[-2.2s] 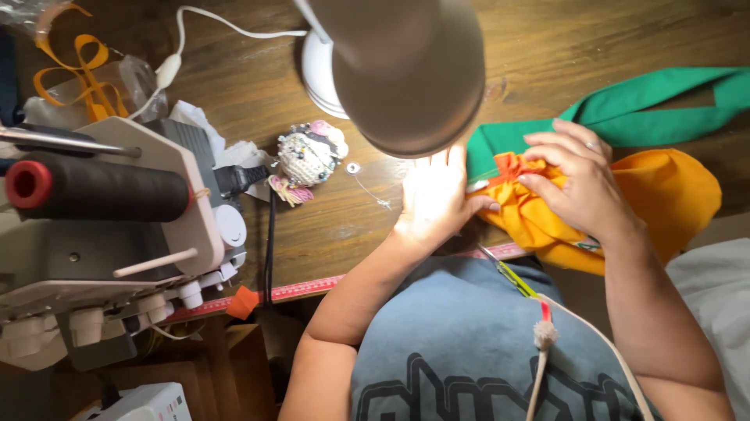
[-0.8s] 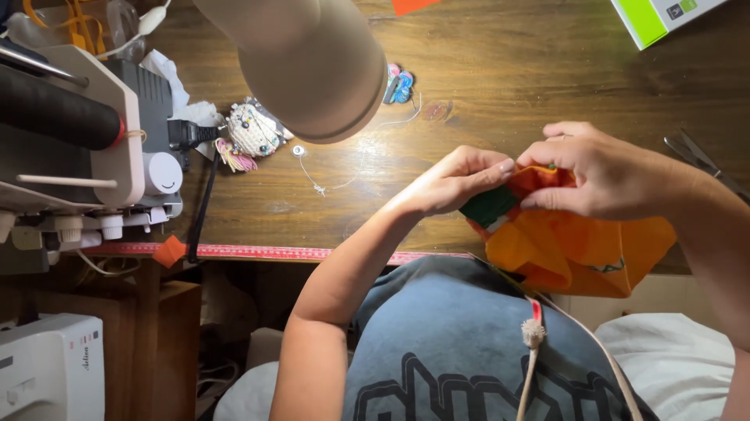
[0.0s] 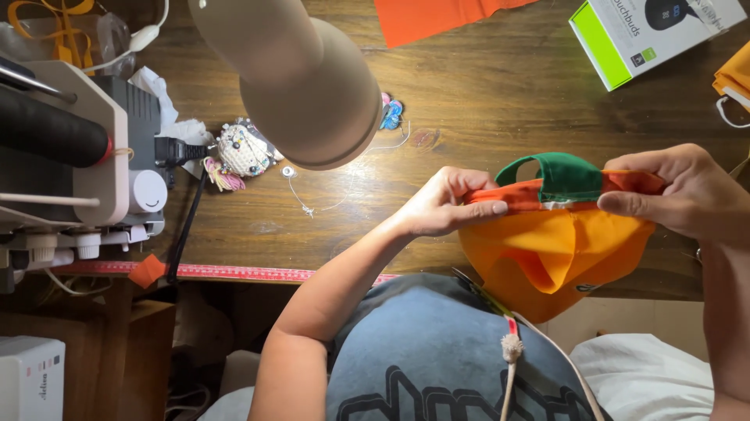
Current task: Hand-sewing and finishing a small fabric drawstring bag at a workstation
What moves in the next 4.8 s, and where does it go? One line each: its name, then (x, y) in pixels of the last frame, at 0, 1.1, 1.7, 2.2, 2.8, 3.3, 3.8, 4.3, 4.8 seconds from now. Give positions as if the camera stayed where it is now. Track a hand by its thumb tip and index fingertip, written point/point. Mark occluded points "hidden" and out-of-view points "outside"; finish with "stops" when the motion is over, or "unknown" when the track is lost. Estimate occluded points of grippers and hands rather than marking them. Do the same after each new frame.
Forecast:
orange fabric bag with green strap: (557, 234) (566, 234) (576, 223) (591, 245) (650, 269) (700, 301) (675, 303) (644, 252) (630, 301)
left hand: (502, 208)/(482, 216) (537, 220)/(544, 221) (509, 198)/(518, 196) (587, 238)/(563, 198) (538, 238)/(518, 217) (587, 315)/(536, 284) (607, 291)/(560, 268) (511, 225)/(497, 253) (720, 305)/(731, 203)
right hand: (605, 202)/(603, 205) (602, 211)/(600, 211) (620, 220)/(614, 201) (579, 251)/(598, 192) (742, 262)/(706, 254) outside (749, 285)/(728, 277) outside/(747, 249) (729, 302)/(689, 281)

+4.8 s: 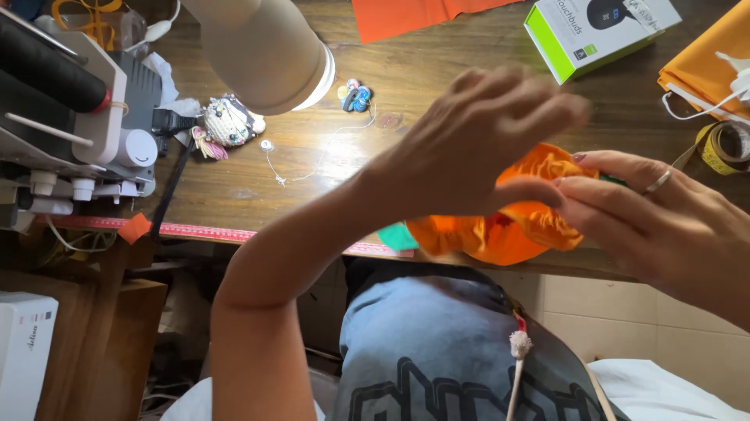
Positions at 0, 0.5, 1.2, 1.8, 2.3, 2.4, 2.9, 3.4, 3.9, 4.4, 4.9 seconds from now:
orange fabric bag with green strap: (510, 216) (522, 213) (528, 196) (514, 197) (518, 197) (518, 200) (526, 199) (524, 158) (490, 148) (496, 199) (456, 217)
left hand: (572, 207)/(579, 118) (529, 168)/(492, 156) (574, 132)/(543, 123) (561, 163)/(543, 155) (563, 173)/(544, 155) (546, 163)/(542, 154) (539, 147)/(546, 147) (506, 150)/(496, 93) (414, 201)/(422, 192) (458, 189)/(463, 174) (431, 205)/(459, 172)
right hand: (590, 213)/(558, 196) (636, 226)/(607, 208) (595, 183)/(631, 179) (587, 192)/(618, 154) (574, 176)/(574, 157) (576, 180)/(572, 159) (576, 165)/(581, 148) (570, 138)/(560, 121) (531, 195)/(563, 170) (507, 221)/(532, 202) (500, 159)/(487, 162)

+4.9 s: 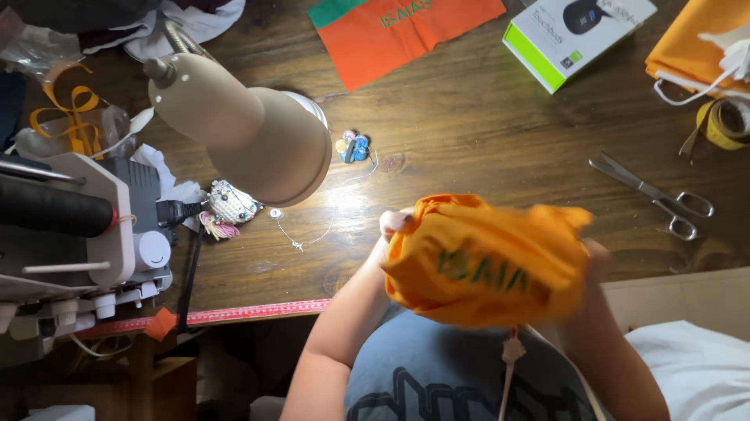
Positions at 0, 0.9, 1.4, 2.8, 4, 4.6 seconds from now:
orange fabric bag with green strap: (486, 260) (547, 280) (531, 199) (492, 265) (527, 230) (529, 187)
left hand: (455, 247)/(475, 208) (533, 279)/(525, 253) (496, 279)/(493, 261) (433, 307)/(440, 300) (437, 255)/(451, 257) (474, 127)/(463, 139)
right hand: (523, 202)/(509, 205) (448, 223)/(430, 237) (554, 235)/(548, 239) (513, 249)/(499, 255) (615, 197)/(631, 198) (608, 217)/(606, 225)

